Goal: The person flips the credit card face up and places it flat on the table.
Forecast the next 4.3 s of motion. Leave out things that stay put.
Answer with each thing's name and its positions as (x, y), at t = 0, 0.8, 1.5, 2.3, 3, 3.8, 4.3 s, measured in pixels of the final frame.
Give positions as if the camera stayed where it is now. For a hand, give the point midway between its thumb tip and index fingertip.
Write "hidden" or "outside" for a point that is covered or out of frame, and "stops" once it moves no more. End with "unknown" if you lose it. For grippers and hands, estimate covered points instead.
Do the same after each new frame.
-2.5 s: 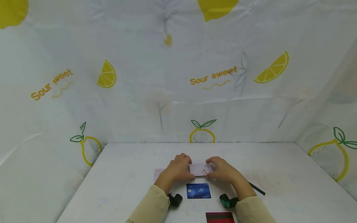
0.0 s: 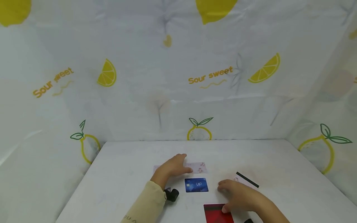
red VIP card: (219, 214) (219, 214) (212, 207) (211, 207) (211, 206) (212, 205) (212, 198)
left hand: (194, 164) (206, 200) (210, 211) (208, 210) (207, 209) (207, 211) (208, 203)
right hand: (224, 202) (227, 211) (225, 209) (224, 210) (222, 210) (222, 209) (221, 203)

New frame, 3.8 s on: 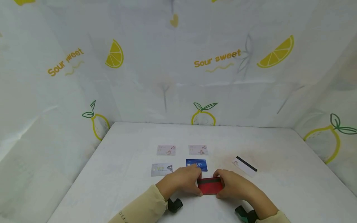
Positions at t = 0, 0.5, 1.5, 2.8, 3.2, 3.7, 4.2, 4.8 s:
red VIP card: (210, 186) (211, 180) (214, 177) (212, 172) (212, 173) (210, 180) (208, 183) (206, 183)
left hand: (205, 190) (207, 183) (215, 181) (213, 180) (210, 179) (206, 186) (205, 187) (203, 187)
right hand: (219, 189) (219, 184) (213, 180) (216, 172) (218, 173) (218, 183) (218, 187) (217, 187)

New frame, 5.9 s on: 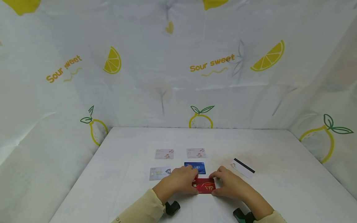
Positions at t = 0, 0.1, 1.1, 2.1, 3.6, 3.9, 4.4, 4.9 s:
pale pink card with black stripe: (243, 168) (243, 168) (243, 168) (243, 168) (234, 170) (232, 169) (226, 170) (214, 174)
left hand: (202, 188) (202, 188) (202, 188) (203, 187) (205, 184) (205, 184) (207, 177) (210, 175)
right hand: (215, 189) (215, 189) (215, 189) (234, 171) (244, 172) (241, 173) (234, 173) (223, 177)

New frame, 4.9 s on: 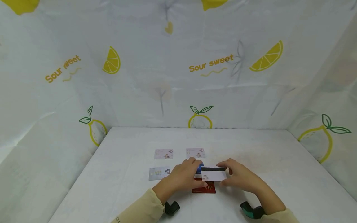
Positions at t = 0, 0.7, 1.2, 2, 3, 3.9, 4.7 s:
pale pink card with black stripe: (214, 174) (214, 175) (215, 177) (214, 176) (212, 171) (211, 169) (220, 168)
left hand: (210, 175) (209, 176) (212, 179) (214, 176) (212, 176) (208, 172) (218, 172)
right hand: (222, 176) (218, 176) (213, 179) (212, 177) (215, 171) (219, 170) (229, 171)

